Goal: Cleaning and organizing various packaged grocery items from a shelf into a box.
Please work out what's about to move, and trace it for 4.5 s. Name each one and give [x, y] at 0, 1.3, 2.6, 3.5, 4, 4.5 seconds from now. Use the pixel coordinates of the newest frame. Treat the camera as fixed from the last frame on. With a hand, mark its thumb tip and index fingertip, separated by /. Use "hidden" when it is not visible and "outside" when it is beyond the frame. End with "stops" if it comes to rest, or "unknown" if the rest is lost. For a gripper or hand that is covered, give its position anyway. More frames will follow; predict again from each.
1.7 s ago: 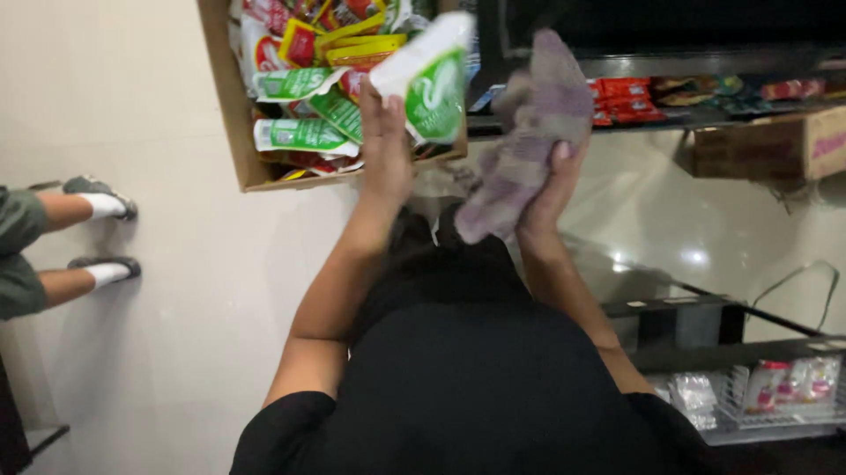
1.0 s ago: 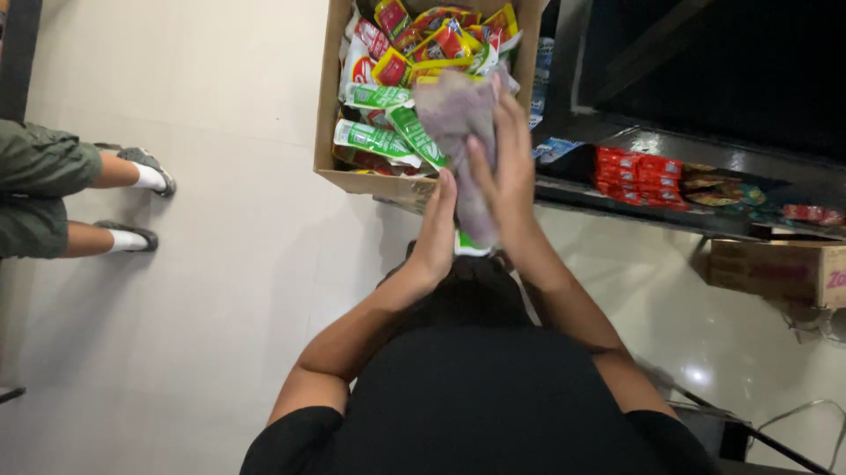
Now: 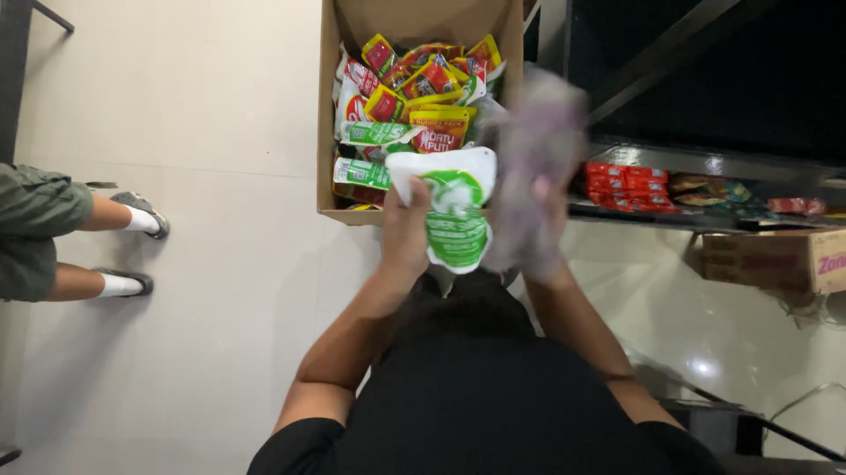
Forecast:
purple-grey striped cloth: [535, 165] [572, 219] [841, 199] outside [829, 173] [603, 169]
green and white swan pouch: [447, 205] [553, 178] outside outside outside outside
left hand: [409, 175]/[430, 163] [557, 162]/[548, 130] outside outside [778, 173]/[777, 163] [478, 178]/[477, 173]
right hand: [543, 181]/[527, 142] [540, 237]/[575, 182] [839, 205]/outside outside outside [628, 179]/[617, 141]

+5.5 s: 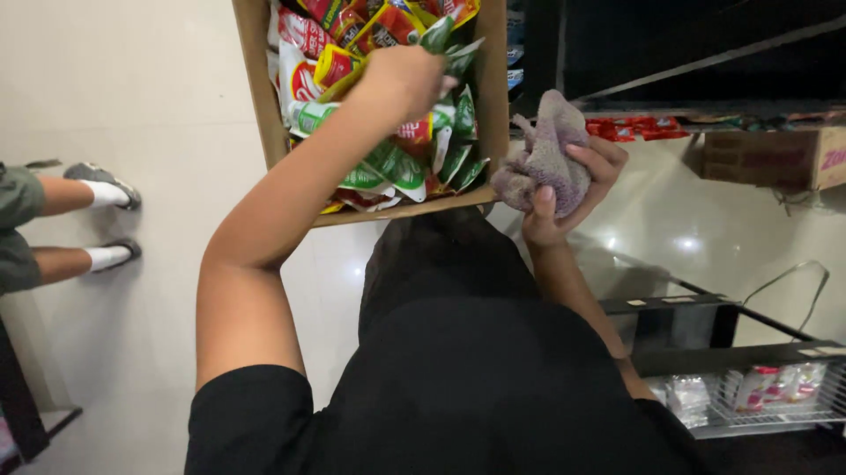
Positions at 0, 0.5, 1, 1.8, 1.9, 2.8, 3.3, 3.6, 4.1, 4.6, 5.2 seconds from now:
purple-grey striped cloth: [549, 158] [539, 160] [523, 172] [539, 161] [480, 189] [770, 280] [705, 277] [738, 278] [818, 247] [817, 255] outside
green and white swan pouch: hidden hidden hidden [422, 185] [437, 207] [644, 219] [642, 283] [680, 299] [765, 287] [843, 219] [765, 243]
left hand: [449, 88]/[425, 82] [464, 49]/[467, 20] [467, 70]/[471, 51] [418, 169]/[420, 169] [448, 188]/[441, 182] [646, 217]/[647, 177] [651, 256]/[655, 240] [703, 258]/[713, 242] [802, 296]/[777, 263] outside [830, 222]/[802, 180]
right hand: [546, 188]/[576, 149] [540, 183]/[570, 146] [522, 189]/[543, 151] [527, 215]/[550, 131] [448, 249]/[463, 150] [753, 288]/[787, 252] [707, 281]/[733, 248] [733, 292]/[765, 262] [836, 239]/outside [820, 234]/[841, 220] outside

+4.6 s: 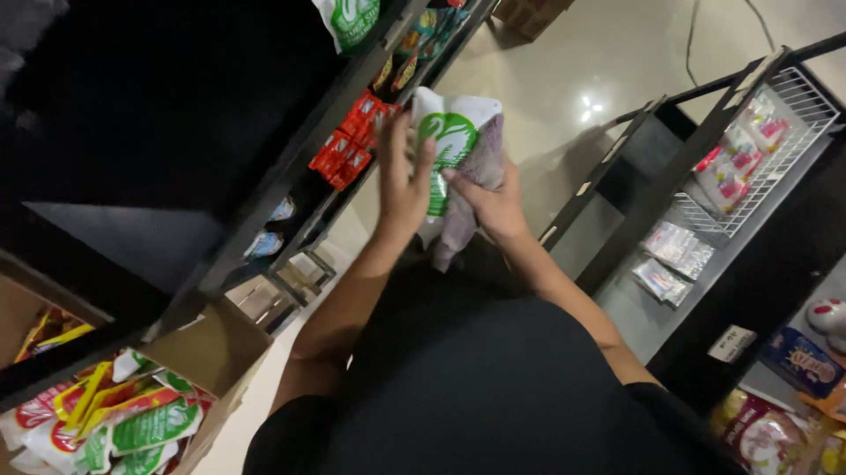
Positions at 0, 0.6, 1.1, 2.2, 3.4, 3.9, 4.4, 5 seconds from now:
purple-grey striped cloth: [471, 185] [438, 133] [484, 13] [399, 153] [384, 267] [430, 199] [496, 36] outside
green and white swan pouch: [447, 148] [440, 205] [428, 123] [362, 166] [317, 213] [368, 124] [424, 116] [380, 89]
left hand: [431, 143]/[414, 116] [438, 164]/[417, 129] [443, 139]/[435, 118] [386, 210]/[351, 203] [338, 236]/[328, 219] [370, 147]/[358, 124] [429, 107]/[390, 77] [371, 72]/[359, 61]
right hand: [445, 177]/[457, 141] [467, 130]/[451, 94] outside [378, 159]/[365, 141] [398, 258]/[367, 258] [444, 208]/[426, 212] [521, 43]/[509, 5] outside

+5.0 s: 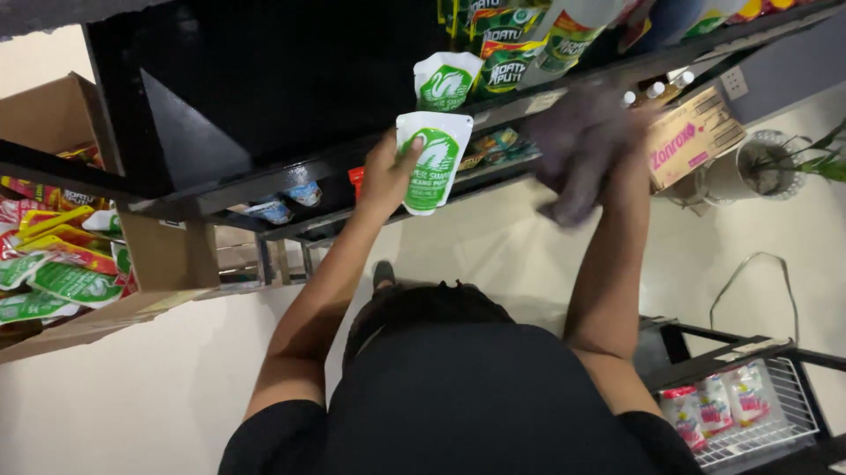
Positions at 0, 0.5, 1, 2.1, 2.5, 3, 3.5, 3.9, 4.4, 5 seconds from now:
purple-grey striped cloth: [582, 148] [516, 168] [515, 148] [515, 120] [420, 210] [240, 310] [125, 259] [22, 248] outside outside
green and white swan pouch: [446, 82] [446, 82] [440, 70] [441, 46] [435, 52] stops
green and white swan pouch: [431, 160] [466, 157] [466, 129] [453, 86] stops
green and white swan pouch: hidden hidden hidden hidden hidden hidden hidden hidden [52, 192] outside
left hand: [422, 140]/[420, 129] [432, 158]/[426, 132] [429, 94]/[422, 76] [414, 87]/[406, 63] [407, 245]/[386, 224] [239, 335]/[213, 323] [41, 342]/[35, 340] [145, 198]/[139, 194] [47, 205]/[51, 201] outside
right hand: [651, 112]/[614, 97] [488, 136]/[494, 126] [493, 113]/[495, 103] [502, 122]/[521, 102] [438, 193]/[436, 188] [250, 295]/[248, 266] [130, 262]/[141, 226] [44, 262]/[14, 244] outside outside

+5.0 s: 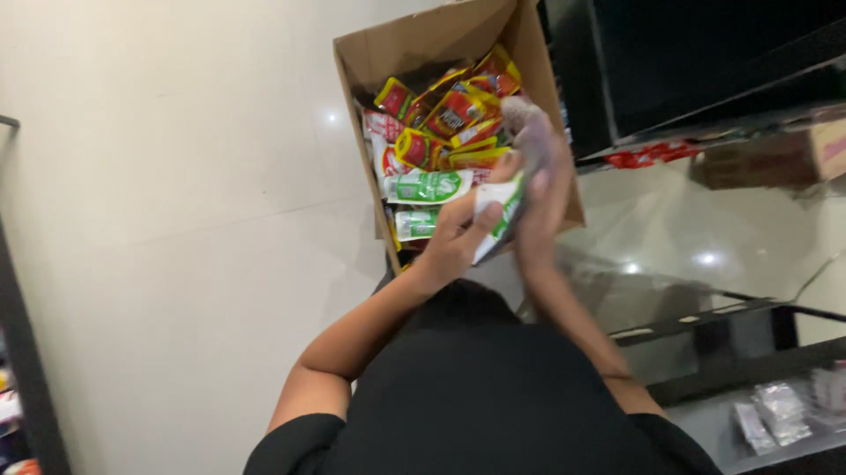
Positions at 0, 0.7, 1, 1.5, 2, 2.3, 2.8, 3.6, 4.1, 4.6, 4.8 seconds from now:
purple-grey striped cloth: [531, 152] [556, 250] [599, 282] [835, 283] outside outside outside outside outside outside outside
green and white swan pouch: [498, 214] [518, 204] [608, 213] [688, 312] [780, 335] outside outside outside outside outside outside
left hand: [493, 203]/[506, 197] [479, 164]/[540, 161] [615, 233]/[608, 176] [718, 272]/[709, 265] [836, 295]/[811, 290] outside outside outside outside outside outside
right hand: [540, 175]/[542, 133] [561, 220]/[578, 177] [617, 255]/[655, 247] [815, 283]/outside outside outside outside outside outside outside outside

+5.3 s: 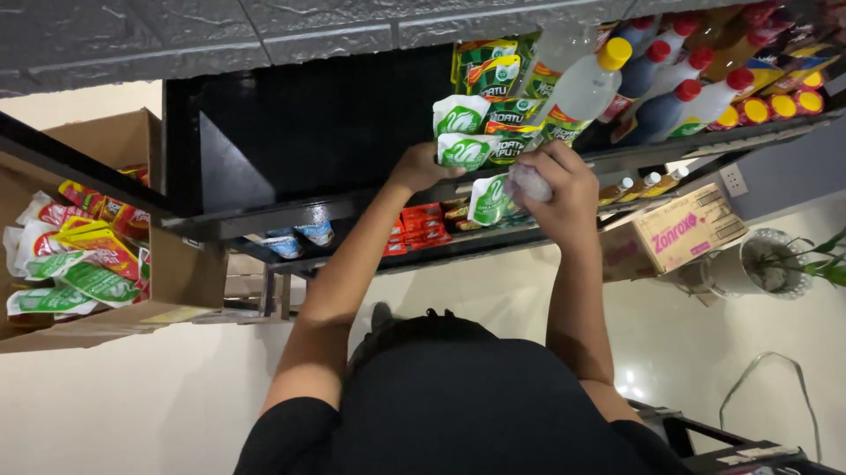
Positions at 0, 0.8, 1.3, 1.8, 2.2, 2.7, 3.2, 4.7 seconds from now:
purple-grey striped cloth: [529, 183] [484, 151] [484, 148] [460, 181] [461, 179] [451, 203] [301, 296] [24, 202]
green and white swan pouch: [460, 116] [451, 86] [452, 84] [450, 85] [450, 85] [450, 85] [450, 85] hidden
green and white swan pouch: [467, 152] [449, 120] [451, 119] [452, 115] [452, 115] [452, 115] [452, 115] hidden
green and white swan pouch: [490, 199] [454, 155] [452, 152] [460, 147] [462, 147] [462, 147] [462, 147] hidden
left hand: [462, 174]/[457, 152] [436, 152]/[426, 129] [422, 125]/[425, 109] [430, 114]/[422, 104] [444, 166]/[436, 161] [413, 193]/[405, 180] [281, 331]/[275, 325] [125, 296]/[136, 273]
right hand: [518, 192]/[522, 159] [478, 145]/[486, 128] [473, 156]/[487, 122] [453, 188]/[459, 169] [452, 189]/[462, 168] [446, 212]/[448, 180] [295, 276]/[301, 252] outside/[30, 179]

